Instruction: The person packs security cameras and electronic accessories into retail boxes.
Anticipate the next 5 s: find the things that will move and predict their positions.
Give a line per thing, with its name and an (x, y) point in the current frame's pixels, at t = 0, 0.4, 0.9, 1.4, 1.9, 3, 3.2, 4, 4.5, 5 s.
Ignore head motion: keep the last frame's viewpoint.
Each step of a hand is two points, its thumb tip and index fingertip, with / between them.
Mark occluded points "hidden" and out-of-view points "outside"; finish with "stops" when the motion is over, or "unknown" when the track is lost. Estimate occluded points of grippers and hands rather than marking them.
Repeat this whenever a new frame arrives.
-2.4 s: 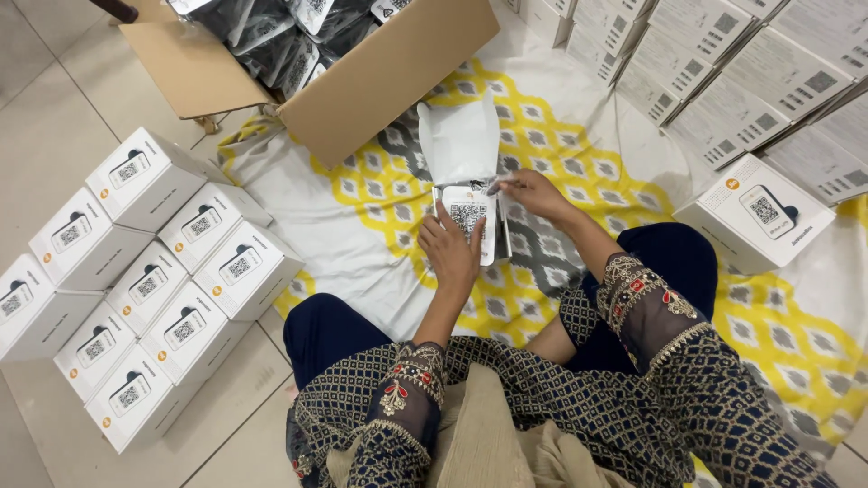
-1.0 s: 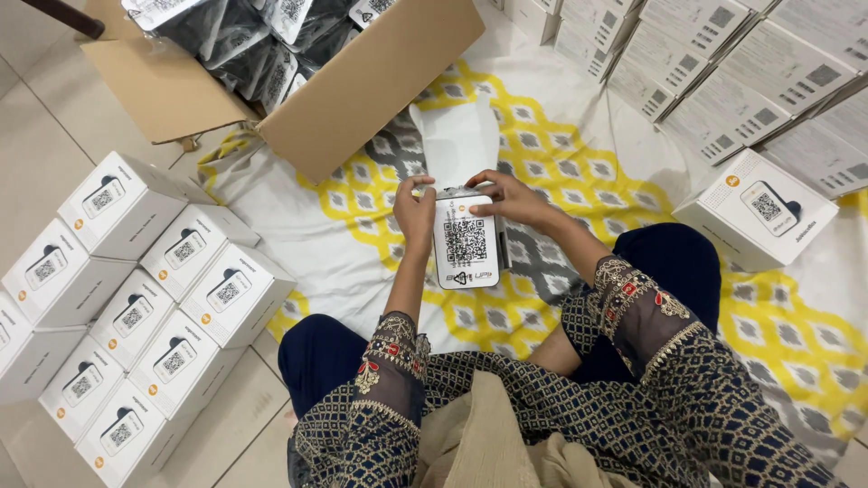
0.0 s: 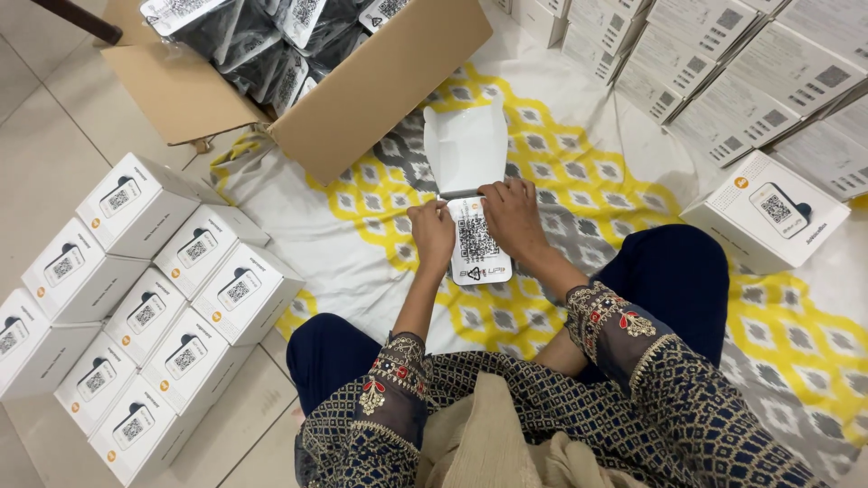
white retail box: (475, 230) (472, 217) (468, 208) (467, 202) (464, 210) (453, 178) (454, 182) (460, 195) (460, 192) (446, 172)
plastic-wrapped device with QR code: (477, 240) (474, 227) (472, 220) (472, 219) (465, 228) (454, 183) (456, 188) hidden hidden hidden
left hand: (445, 208)/(442, 202) (449, 211)/(438, 196) (451, 209)/(427, 182) (420, 152)/(443, 154) (416, 145)/(432, 148) (414, 139)/(427, 130) (417, 141)/(430, 132) (431, 197)/(425, 181) (431, 195)/(429, 197) (395, 138)/(415, 144)
right hand: (484, 201)/(484, 190) (475, 221)/(498, 188) (474, 208)/(491, 179) (497, 133)/(486, 139) (504, 140)/(507, 154) (492, 124)/(468, 126) (491, 121)/(464, 134) (474, 189)/(493, 147) (475, 189)/(486, 185) (470, 130)/(468, 134)

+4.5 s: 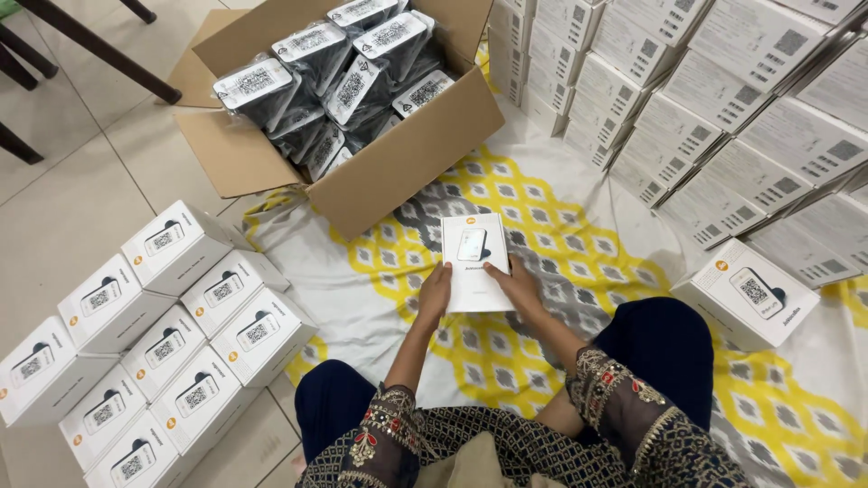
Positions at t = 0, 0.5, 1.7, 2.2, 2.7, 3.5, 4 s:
white retail box: (476, 262) (466, 246) (469, 236) (313, 278) (97, 431) (48, 463) (48, 463)
left hand: (448, 263)/(444, 263) (421, 211)/(436, 215) (436, 221)/(442, 228) (284, 266)/(316, 256) (80, 461)/(99, 465) (137, 390)/(140, 412) (310, 181)/(319, 177)
right hand: (490, 260)/(500, 256) (492, 210)/(486, 211) (489, 227)/(491, 200) (325, 270)/(324, 252) (111, 413)/(160, 352) (133, 386)/(124, 354) (309, 195)/(305, 173)

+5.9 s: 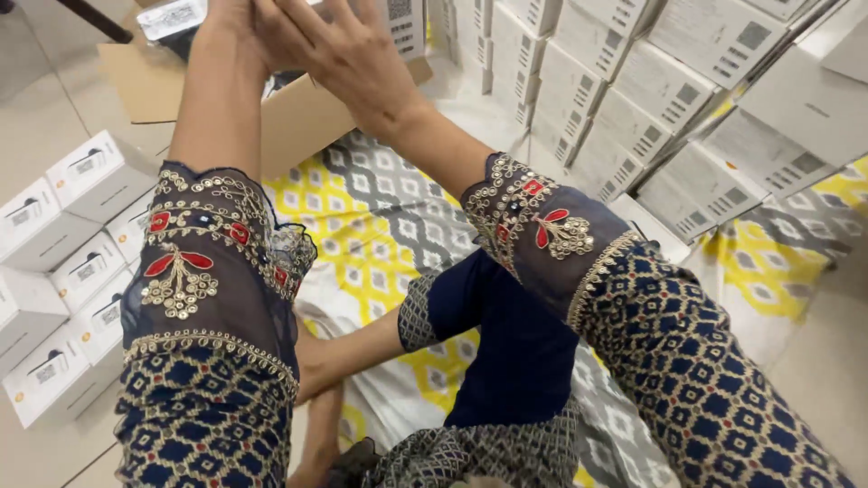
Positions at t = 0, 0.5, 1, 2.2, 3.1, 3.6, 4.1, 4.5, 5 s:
white retail box: (366, 27) (161, 118) (249, 159) (322, 213) (291, 213) (295, 204) (295, 216) (294, 214) (306, 217)
right hand: (311, 42)/outside (153, 162)/(86, 116) (242, 192)/(206, 159) (328, 259)/(315, 199) (306, 233)/(274, 178) (290, 206)/(292, 164) (279, 168)/(284, 160) (268, 171)/(250, 175) (341, 155)/(327, 168)

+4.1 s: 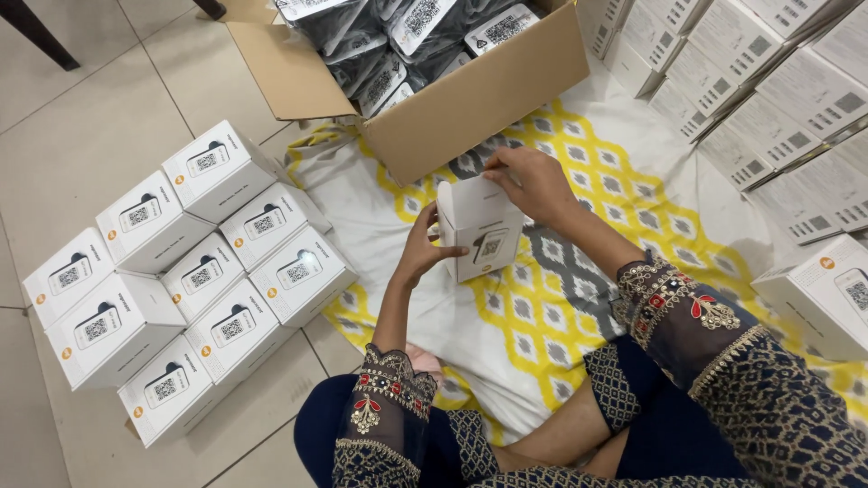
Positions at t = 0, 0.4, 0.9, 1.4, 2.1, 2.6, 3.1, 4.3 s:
white retail box: (480, 230) (483, 230) (474, 229) (484, 236) (496, 247) (487, 244) stops
coiled black cable: hidden hidden (486, 218) (486, 218) (480, 244) (500, 207) (493, 231) (496, 235)
white cardboard insert: hidden hidden (476, 238) (476, 238) (496, 258) (490, 236) stops
left hand: (467, 255)/(444, 200) (442, 231)/(430, 205) (435, 236)/(429, 230) (453, 248)/(427, 221) (466, 242)/(466, 223) (482, 265)/(476, 211) (486, 278)/(480, 218) (477, 263)/(478, 204)
right hand: (489, 179)/(492, 170) (489, 185)/(468, 188) (587, 171)/(566, 185) (528, 253)/(503, 235) (492, 240)/(470, 226) (506, 220)/(512, 210) (508, 260)/(495, 221) (503, 256)/(491, 202)

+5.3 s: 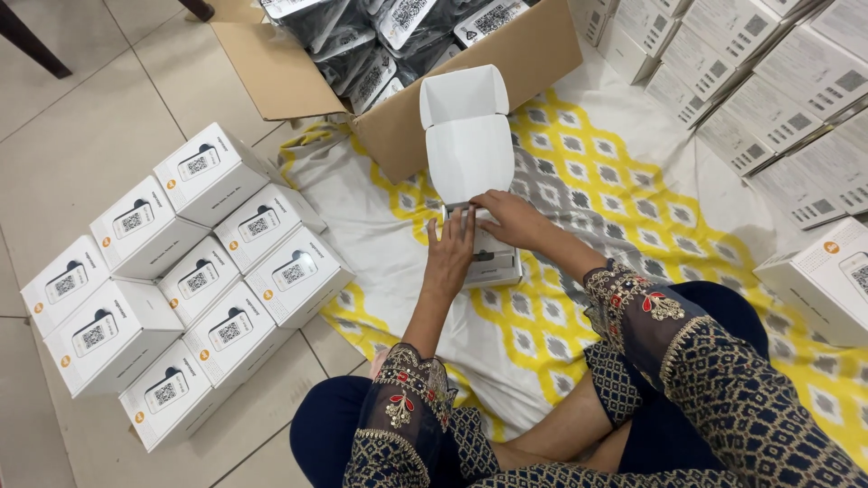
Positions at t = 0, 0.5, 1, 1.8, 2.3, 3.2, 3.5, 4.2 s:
white retail box: (481, 244) (479, 246) (481, 244) (484, 238) (489, 241) (502, 236) (494, 220) (494, 220)
white cardboard insert: (484, 241) (478, 232) (478, 230) (480, 223) (484, 225) (490, 226) (490, 217) (490, 217)
left hand: (464, 247)/(470, 208) (475, 259)/(464, 217) (466, 250)/(468, 216) (464, 250)/(452, 212) (467, 251)/(455, 212) (468, 237)/(469, 205) (401, 98)/(405, 84) (420, 62)/(386, 7)
right hand: (479, 222)/(472, 206) (492, 255)/(482, 220) (495, 245)/(483, 219) (499, 242)/(487, 224) (503, 243)/(489, 224) (495, 225)/(489, 203) (430, 94)/(426, 70) (419, 107)/(423, 100)

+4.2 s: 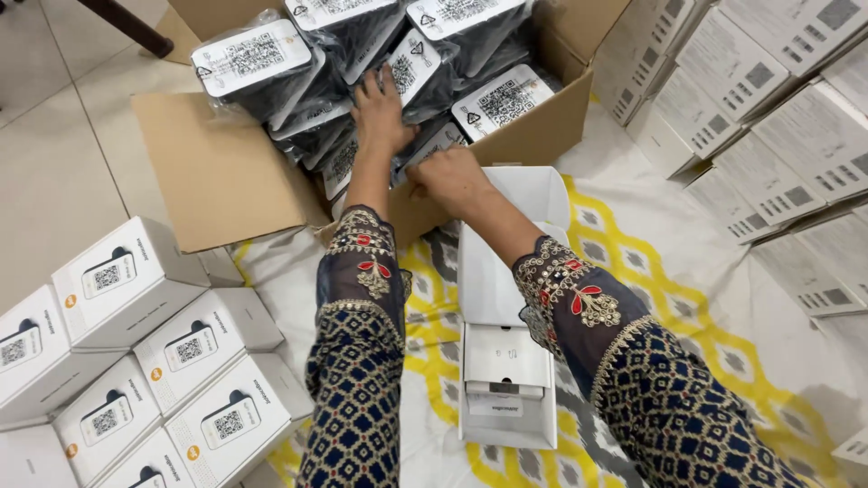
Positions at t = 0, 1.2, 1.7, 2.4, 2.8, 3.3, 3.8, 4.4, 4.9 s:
white retail box: (507, 380) (507, 380) (507, 380) (520, 374) (524, 379) (523, 369) (514, 350) (517, 348) (522, 365)
plastic-wrapped device with QR code: (437, 145) (502, 312) (500, 346) (505, 345) (511, 348) (512, 342) (500, 331) (505, 333) (511, 362)
plastic-wrapped device with QR code: (407, 70) (465, 74) stops
left hand: (419, 129)/(381, 61) (447, 339)/(475, 303) (453, 331)/(486, 293) (480, 335)/(474, 314) (485, 345)/(483, 319) (489, 339)/(483, 316) (439, 252)/(454, 249) (433, 266)/(451, 271) (459, 289)/(464, 290)
right hand: (416, 192)/(421, 183) (555, 267)/(516, 286) (516, 351)/(521, 349) (534, 368)/(541, 340) (557, 360)/(539, 343) (548, 332)/(538, 317) (561, 257)/(545, 258) (575, 251)/(545, 267) (549, 277)/(538, 290)

